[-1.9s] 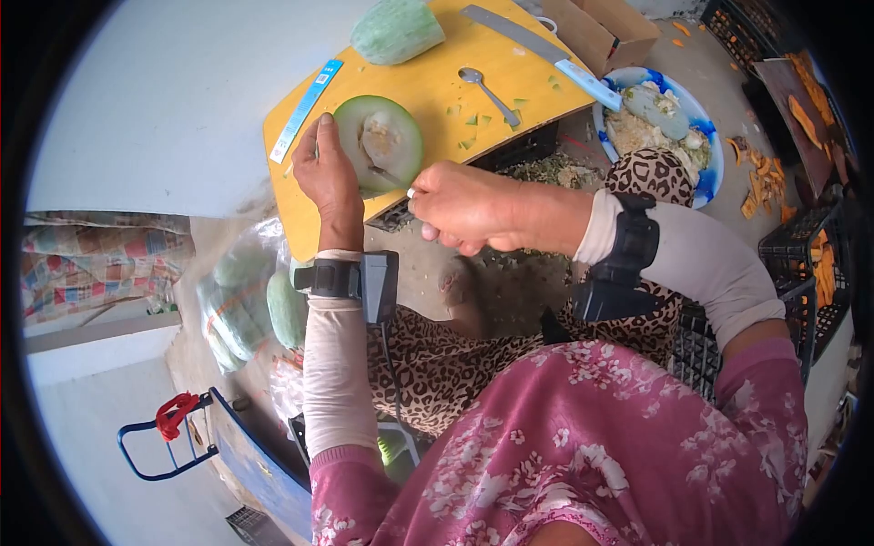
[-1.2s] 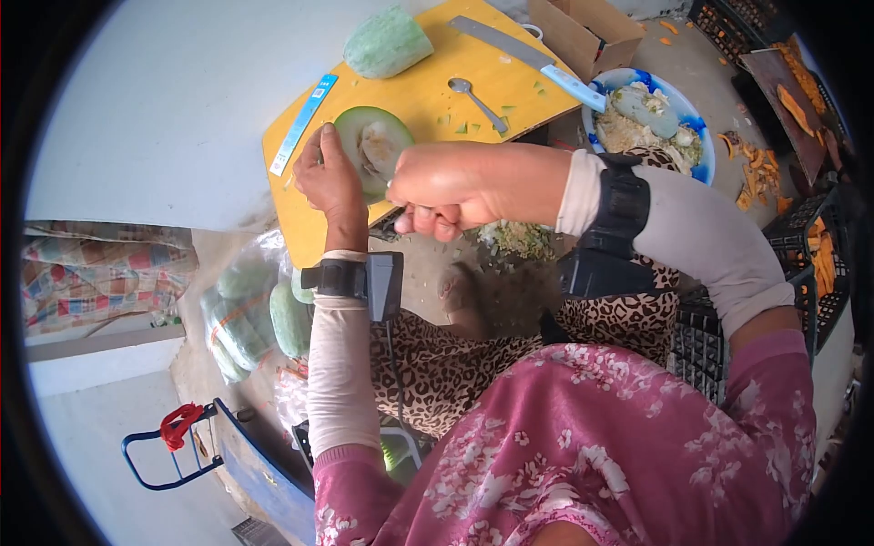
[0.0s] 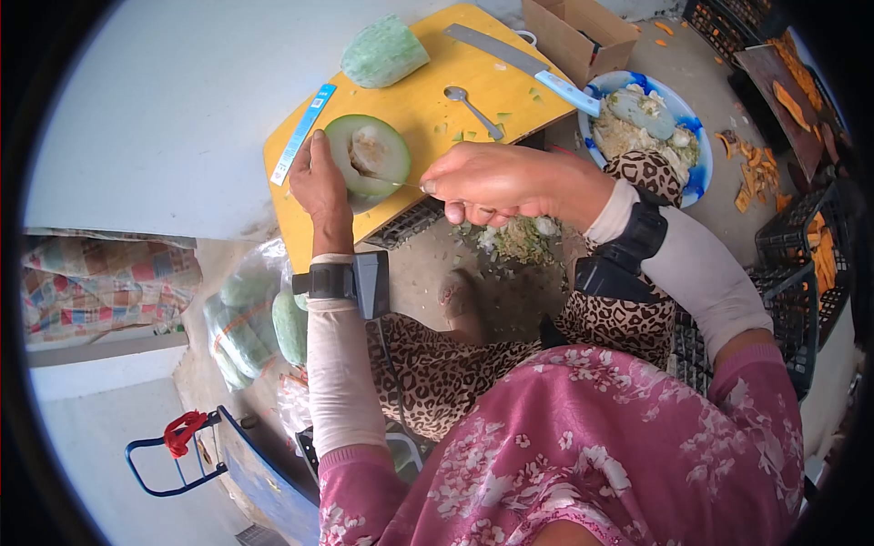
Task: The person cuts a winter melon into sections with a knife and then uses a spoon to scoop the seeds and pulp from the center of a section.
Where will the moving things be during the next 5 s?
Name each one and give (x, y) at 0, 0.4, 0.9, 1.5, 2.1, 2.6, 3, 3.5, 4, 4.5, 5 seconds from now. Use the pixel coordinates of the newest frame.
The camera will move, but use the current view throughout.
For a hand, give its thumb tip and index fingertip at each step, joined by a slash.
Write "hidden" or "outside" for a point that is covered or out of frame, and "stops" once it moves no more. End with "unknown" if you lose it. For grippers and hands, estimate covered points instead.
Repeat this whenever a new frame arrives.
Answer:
small knife with pinkish-brown handle: (410, 186) (381, 181) (389, 172) (503, 102) (454, 76) stops
right hand: (430, 189)/(436, 205) (386, 193)/(391, 195) (398, 183)/(401, 184) (516, 115)/(512, 101) (491, 57)/(442, 42) (482, 56)/(425, 21) (501, 27)/outside (514, 16)/outside (491, 13)/(413, 1) (494, 14)/(404, 8) (481, 18)/(417, 7)

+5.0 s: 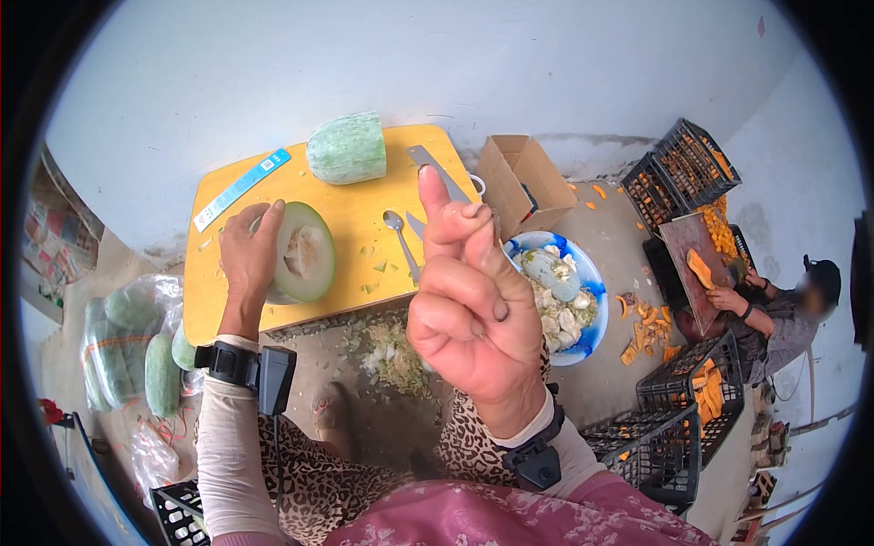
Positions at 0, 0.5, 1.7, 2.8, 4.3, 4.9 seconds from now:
right hand: (494, 220)/(442, 171) (491, 225)/(438, 175) (451, 227)/(411, 188) (542, 202)/(529, 145) (560, 211)/(539, 144) (554, 208)/(538, 142)

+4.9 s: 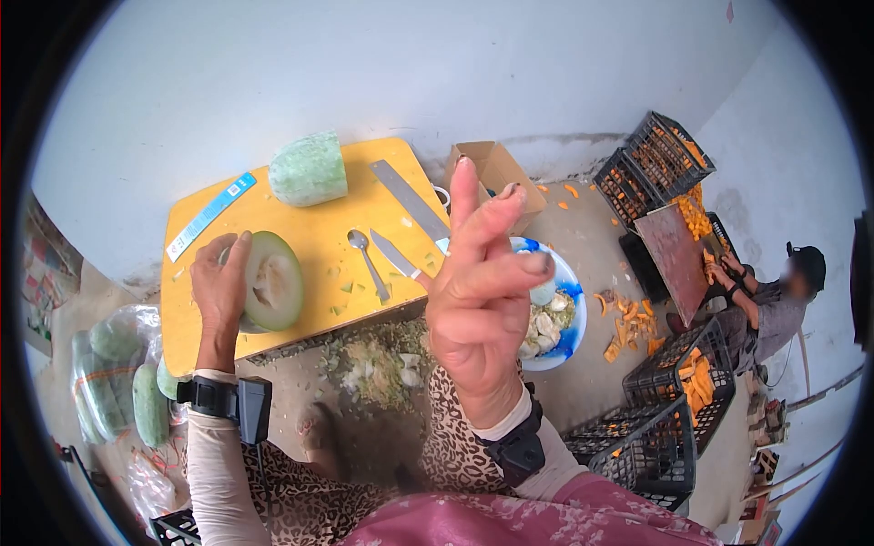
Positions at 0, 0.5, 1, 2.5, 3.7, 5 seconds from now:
right hand: (502, 225)/(479, 157) (488, 217)/(463, 154) (512, 227)/(443, 167) (489, 243)/(450, 181) (517, 239)/(396, 223) (378, 274)/(378, 264)

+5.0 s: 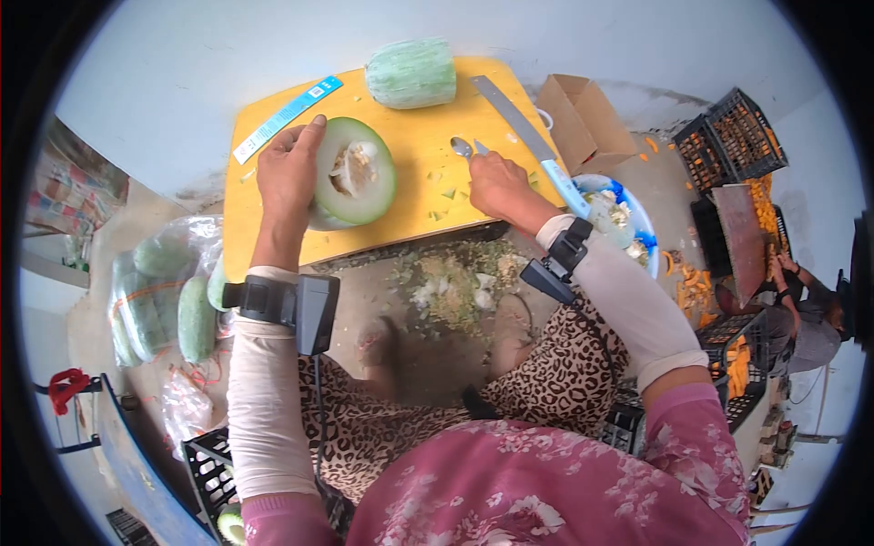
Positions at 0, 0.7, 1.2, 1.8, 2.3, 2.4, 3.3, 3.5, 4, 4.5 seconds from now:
winter melon half with exposed seed cavity: (351, 172) (363, 177) (372, 178) (390, 182) (386, 178) (385, 178) (372, 173) stops
metal spoon: (466, 154) (442, 153) (433, 179) (427, 186) (411, 182) (409, 178) (399, 186) (393, 193) (399, 177) (425, 165)
chunk of white melon pulp and seeds: hidden hidden hidden hidden hidden hidden (378, 169) (380, 167) (392, 159) (417, 147)
left hand: (320, 120)/(319, 132) (335, 121)/(326, 133) (351, 126)/(330, 132) (385, 131)/(353, 133) (375, 126)/(351, 131) (371, 125)/(349, 131) (351, 115)/(336, 124) (355, 114)/(340, 124) (351, 114)/(336, 124) (348, 115)/(334, 122)
right hand: (481, 184)/(481, 175) (465, 161)/(471, 163) (458, 187)/(458, 189) (455, 195)/(453, 199) (438, 206)/(433, 204) (430, 200)/(427, 196) (402, 193)/(407, 200) (395, 195)/(400, 208) (396, 186)/(396, 201) (429, 174)/(427, 188)

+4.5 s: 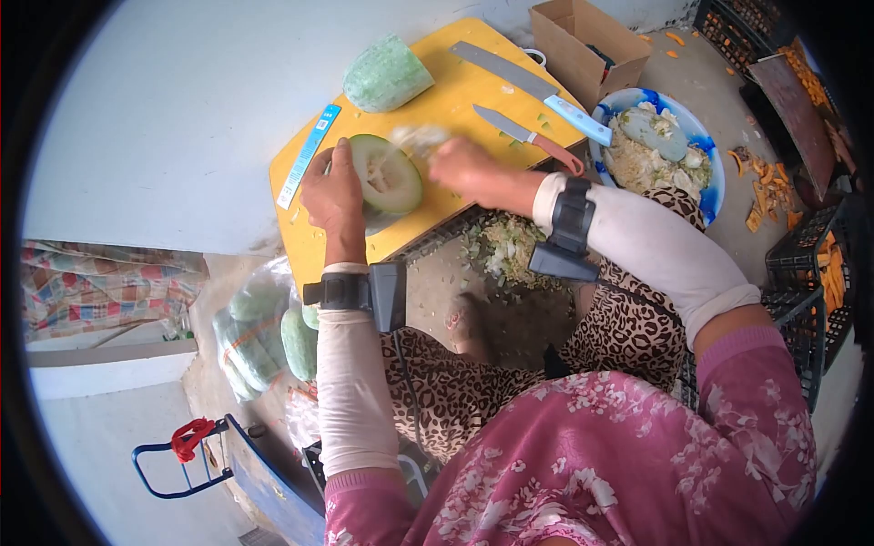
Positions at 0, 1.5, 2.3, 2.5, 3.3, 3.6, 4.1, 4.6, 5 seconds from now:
winter melon half with exposed seed cavity: (384, 177) (354, 196) (380, 195) (381, 201) (380, 199) (378, 193) (395, 190) (384, 192) (384, 189)
metal spoon: (426, 154) (359, 168) (378, 178) (383, 188) (393, 190) (387, 168) (401, 172) (408, 163) (384, 174)
chunk of white melon pulp and seeds: (417, 139) (471, 44) stops
left hand: (339, 144)/(336, 151) (306, 165)/(322, 167) (356, 156)/(350, 153) (357, 163)/(350, 157) (348, 163)/(345, 162) (344, 158)/(345, 158) (369, 153)/(358, 153) (349, 156)/(347, 158) (350, 154)/(348, 156)
right hand: (435, 160)/(439, 172) (385, 168)/(394, 163) (399, 174)/(406, 170) (408, 184)/(411, 178) (427, 195)/(424, 185) (426, 178)/(421, 168) (428, 172)/(428, 172) (425, 162)/(419, 156) (413, 178)/(410, 177)

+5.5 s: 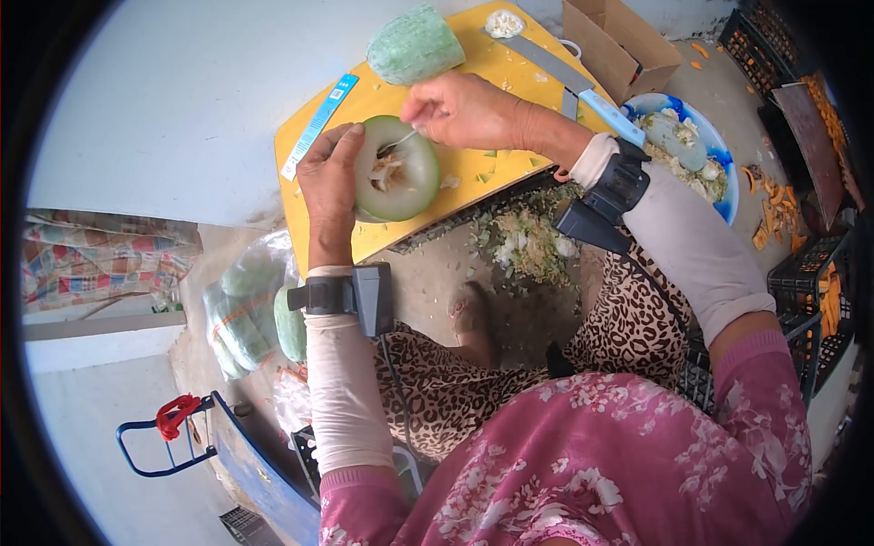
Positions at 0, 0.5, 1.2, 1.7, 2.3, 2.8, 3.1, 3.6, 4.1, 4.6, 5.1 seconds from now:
winter melon half with exposed seed cavity: (393, 169) (394, 166) (402, 173) (405, 163) (396, 184) (396, 196) (402, 155) (405, 167) (402, 165) (408, 164) (414, 168)
metal spoon: (402, 139) (391, 126) (391, 137) (396, 131) hidden hidden hidden (408, 130) (419, 142) (422, 144) (433, 170)
left hand: (356, 127)/(357, 130) (353, 127)/(355, 130) (361, 135)/(357, 135) (368, 129)/(359, 130) (365, 126)/(358, 129) (368, 128)/(362, 129) (372, 132)/(367, 129) (374, 126)/(367, 125) (366, 125)/(362, 128) (378, 123)/(368, 125) (390, 130)/(376, 128)
right hand: (416, 128)/(409, 120) (377, 86)/(378, 70) (385, 62)/(375, 72) (385, 68)/(379, 75) (367, 97)/(353, 107) (358, 126)/(346, 130) (361, 228)/(340, 223) (434, 47)/(410, 60) (437, 140)/(431, 120) (459, 162)/(451, 154) (454, 169)/(452, 176)

